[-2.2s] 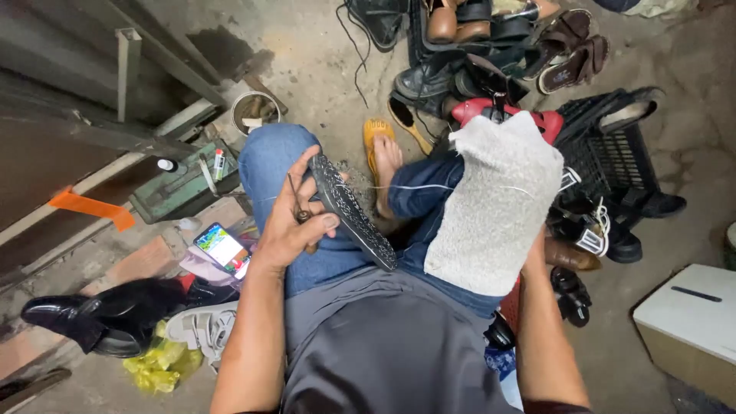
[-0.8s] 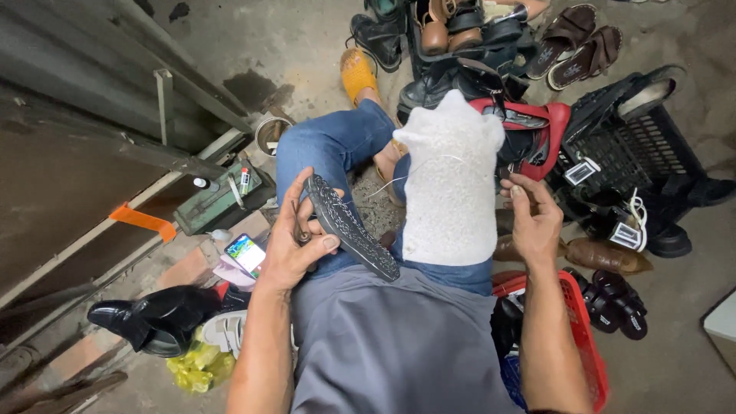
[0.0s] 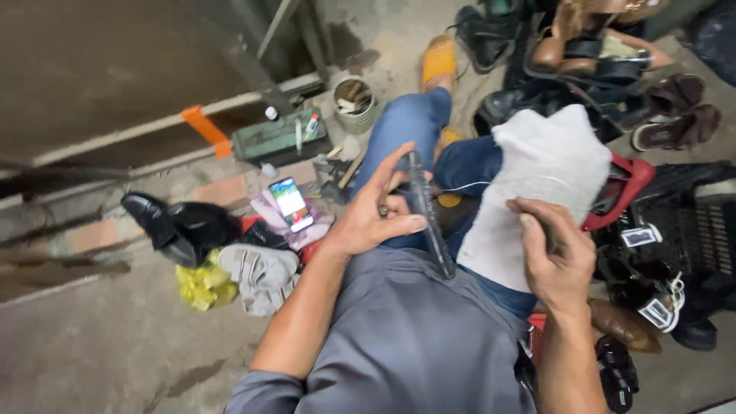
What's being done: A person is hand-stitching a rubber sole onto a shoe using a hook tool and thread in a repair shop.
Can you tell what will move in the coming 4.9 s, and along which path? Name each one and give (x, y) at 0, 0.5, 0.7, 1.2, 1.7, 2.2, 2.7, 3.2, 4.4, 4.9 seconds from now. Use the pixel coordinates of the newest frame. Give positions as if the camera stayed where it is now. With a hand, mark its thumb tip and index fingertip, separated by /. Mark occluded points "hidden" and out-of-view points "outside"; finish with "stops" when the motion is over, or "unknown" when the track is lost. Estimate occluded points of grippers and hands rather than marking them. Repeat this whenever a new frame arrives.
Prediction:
black rubber sole with white stitches: (429, 214) (424, 214) (419, 219) (411, 229) (468, 216) (533, 215) (526, 192) (530, 186) (558, 198) (551, 185)
stitching hook tool: (383, 207) (382, 204) (382, 206) (400, 208) (417, 211) (419, 152) (517, 152) (537, 148) (568, 165) (541, 162)
white thread: (485, 181) (476, 187) (507, 194) (440, 224) (446, 195) (450, 175) (489, 139) (503, 131) (542, 139) (523, 146)
left hand: (423, 222)/(408, 144) (421, 223)/(407, 144) (403, 240)/(417, 149) (362, 219)/(405, 137) (455, 225)/(447, 155) (413, 173)/(425, 143) (501, 163)/(520, 148) (517, 160)/(537, 145) (543, 169)/(568, 160) (508, 171)/(544, 156)
right hand: (523, 214)/(516, 200) (468, 211)/(462, 192) (444, 218)/(449, 178) (475, 265)/(470, 273) (453, 247)/(475, 204) (542, 205)/(535, 199) (532, 189)/(533, 183) (542, 185)/(536, 182) (568, 198)/(565, 207) (552, 189)/(559, 189)

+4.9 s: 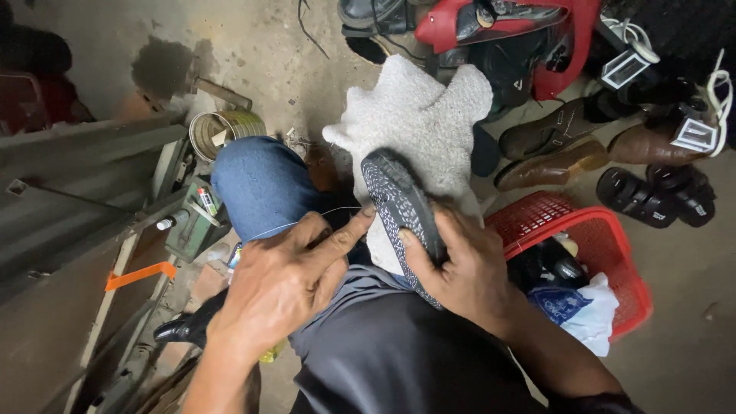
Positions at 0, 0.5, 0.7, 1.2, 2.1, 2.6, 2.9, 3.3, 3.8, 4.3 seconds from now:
black rubber sole with white stitches: (405, 221) (322, 227) (297, 256) (289, 265) (315, 253) (305, 244) (305, 244) (305, 244) (305, 244) (315, 243)
stitching hook tool: (373, 209) (322, 218) (304, 221) (263, 228) (287, 217) (244, 250) (239, 240) (236, 254) (264, 227) hidden
white thread: (336, 210) (333, 216) (298, 223) (279, 217) (312, 217) (299, 206) (320, 196) (323, 191) (285, 206) (299, 231)
left hand: (339, 253)/(366, 209) (279, 229)/(306, 213) (267, 231)/(284, 221) (256, 229)/(274, 225) (285, 222)/(290, 220) (262, 248)/(244, 264) (262, 225)/(256, 235) (252, 237)/(255, 241) (276, 218)/(276, 212) (300, 264)/(309, 259)
right hand: (404, 233)/(417, 219) (318, 249)/(328, 217) (284, 258)/(298, 224) (290, 221)/(287, 213) (325, 228)/(302, 201) (478, 239)/(472, 236) (507, 264)/(504, 259) (516, 244)/(520, 242) (314, 243)/(311, 184) (313, 227)/(314, 173)

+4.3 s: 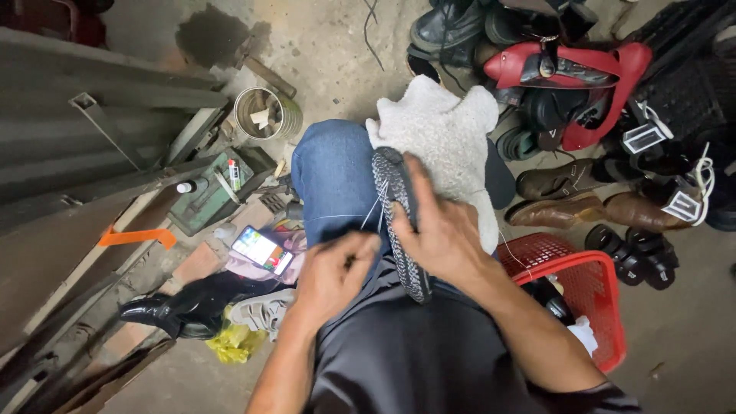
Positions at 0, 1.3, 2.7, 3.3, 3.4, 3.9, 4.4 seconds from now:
black rubber sole with white stitches: (399, 224) (393, 231) (447, 211) (448, 211) (448, 211) (436, 215) (399, 235)
stitching hook tool: hidden (330, 210) (411, 202) (428, 190) (428, 189) (413, 191) (399, 197)
white thread: (374, 213) (362, 194) (369, 190) (371, 191) (371, 191) (384, 186) (403, 199)
left hand: (371, 244)/(376, 242) (333, 213)/(328, 195) (396, 231)/(409, 200) (403, 219)/(431, 199) (404, 218)/(431, 199) (377, 217)/(410, 207) (357, 205)/(380, 207)
right hand: (400, 209)/(411, 159) (405, 200)/(408, 187) (469, 215)/(467, 200) (465, 219)/(465, 193) (466, 219)/(467, 193) (445, 235)/(452, 188) (387, 251)/(394, 208)

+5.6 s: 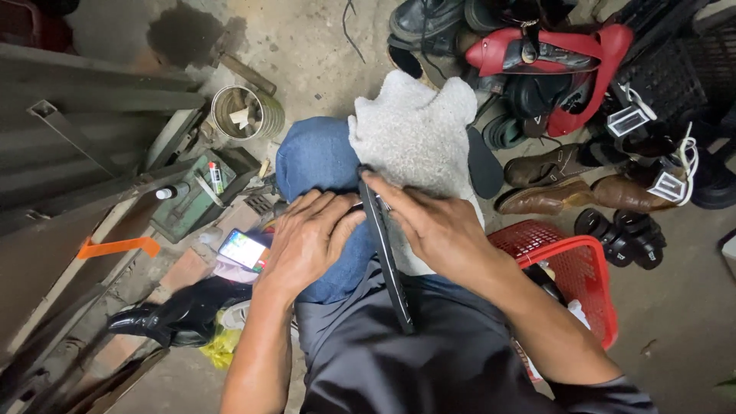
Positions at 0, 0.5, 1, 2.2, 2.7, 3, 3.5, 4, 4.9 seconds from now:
black rubber sole with white stitches: (385, 248) (385, 244) (385, 244) (385, 244) (385, 244) (385, 244) (396, 241) (432, 234) (428, 235)
stitching hook tool: (357, 206) (303, 223) (342, 205) (160, 286) (284, 255) (354, 237) (363, 238) (401, 207) (398, 209)
white thread: (385, 207) (339, 200) (386, 215) (295, 223) (336, 207) (322, 216) (335, 217) (344, 203) (345, 205)
left hand: (363, 211)/(356, 212) (336, 225)/(304, 239) (351, 215)/(346, 202) (154, 277)/(162, 292) (327, 226)/(319, 196) (357, 225)/(366, 213) (370, 226)/(376, 209) (382, 243)/(400, 219) (369, 237)/(395, 227)
right hand: (397, 209)/(366, 177) (402, 224)/(402, 228) (375, 255)/(387, 187) (435, 224)/(434, 219) (457, 211)/(443, 218) (411, 245)/(407, 235) (396, 260)/(403, 212) (444, 244)/(431, 200) (440, 260)/(435, 202)

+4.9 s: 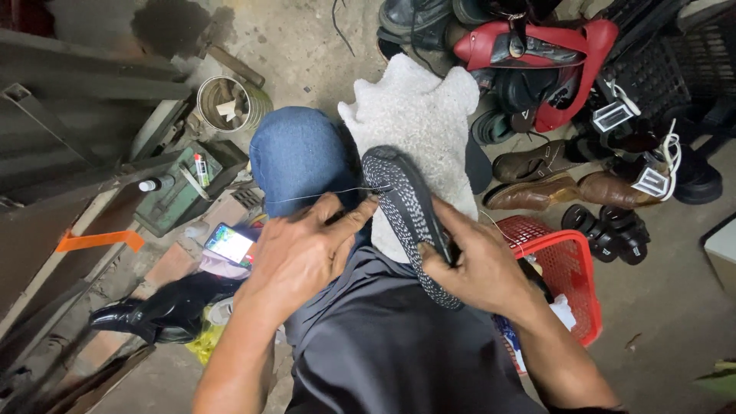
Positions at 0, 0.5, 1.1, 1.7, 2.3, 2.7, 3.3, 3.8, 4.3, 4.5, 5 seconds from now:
black rubber sole with white stitches: (412, 224) (363, 238) (363, 238) (363, 238) (363, 238) (376, 236) (378, 235) (375, 239) (375, 239) (375, 239) (406, 221)
stitching hook tool: (381, 197) hidden hidden (303, 212) (285, 230) (336, 257) (332, 225) (166, 264) (339, 232) (339, 224) (340, 202)
white thread: (328, 193) (349, 211) (376, 234) (325, 198) (323, 191) (345, 206) (347, 207) (311, 207) (302, 212) (307, 213) (329, 191)
left hand: (351, 224)/(378, 215) (319, 213)/(342, 207) (338, 203)/(344, 204) (338, 218)/(301, 231) (315, 212)/(311, 216) (356, 244)/(352, 259) (342, 220)/(341, 218) (184, 263)/(176, 261) (341, 217)/(350, 217) (349, 227)/(362, 202) (336, 228)/(345, 201)
right hand: (424, 249)/(418, 191) (393, 226)/(400, 209) (391, 227)/(378, 227) (386, 196)/(373, 161) (411, 244)/(406, 240) (376, 234)/(379, 187) (381, 230)/(386, 186) (473, 178)/(478, 186) (402, 213)/(390, 202) (407, 242)/(393, 227) (421, 242)/(410, 207)

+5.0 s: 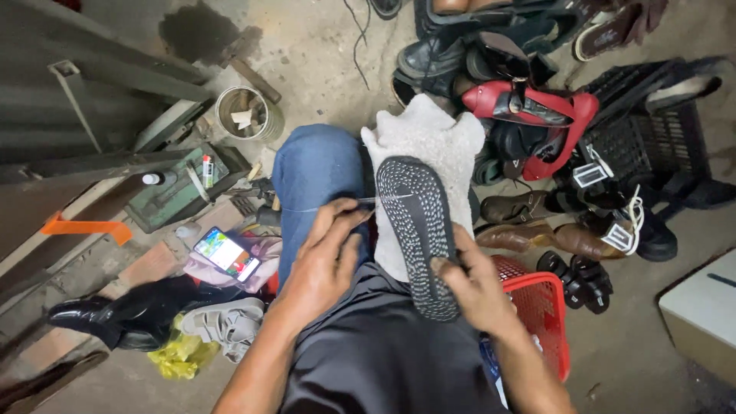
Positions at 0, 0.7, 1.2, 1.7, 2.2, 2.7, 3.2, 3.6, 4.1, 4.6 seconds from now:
black rubber sole with white stitches: (421, 238) (438, 233) (431, 234) (391, 238) (383, 254) stops
stitching hook tool: (366, 213) (419, 206) (411, 208) (383, 215) (358, 221) (364, 220) (284, 242) (302, 240) hidden hidden
white thread: (357, 201) (355, 202) (355, 197) (369, 208) (386, 220) (385, 218) (340, 218) (344, 207) (361, 232) (367, 204)
left hand: (358, 236)/(370, 212) (391, 233)/(416, 220) (382, 235)/(409, 223) (355, 225)/(373, 213) (357, 220)/(356, 231) (360, 219)/(354, 233) (321, 255)/(285, 260) (327, 227)/(324, 243) (359, 263)/(355, 271) (364, 221)/(366, 217)
right hand: (433, 259)/(424, 227) (455, 257)/(442, 220) (443, 278)/(440, 229) (389, 286)/(402, 226) (397, 239)/(395, 233) (396, 234)/(385, 212) (406, 240)/(404, 241) (430, 268)/(429, 263) (384, 254)/(391, 221) (390, 248)/(399, 218)

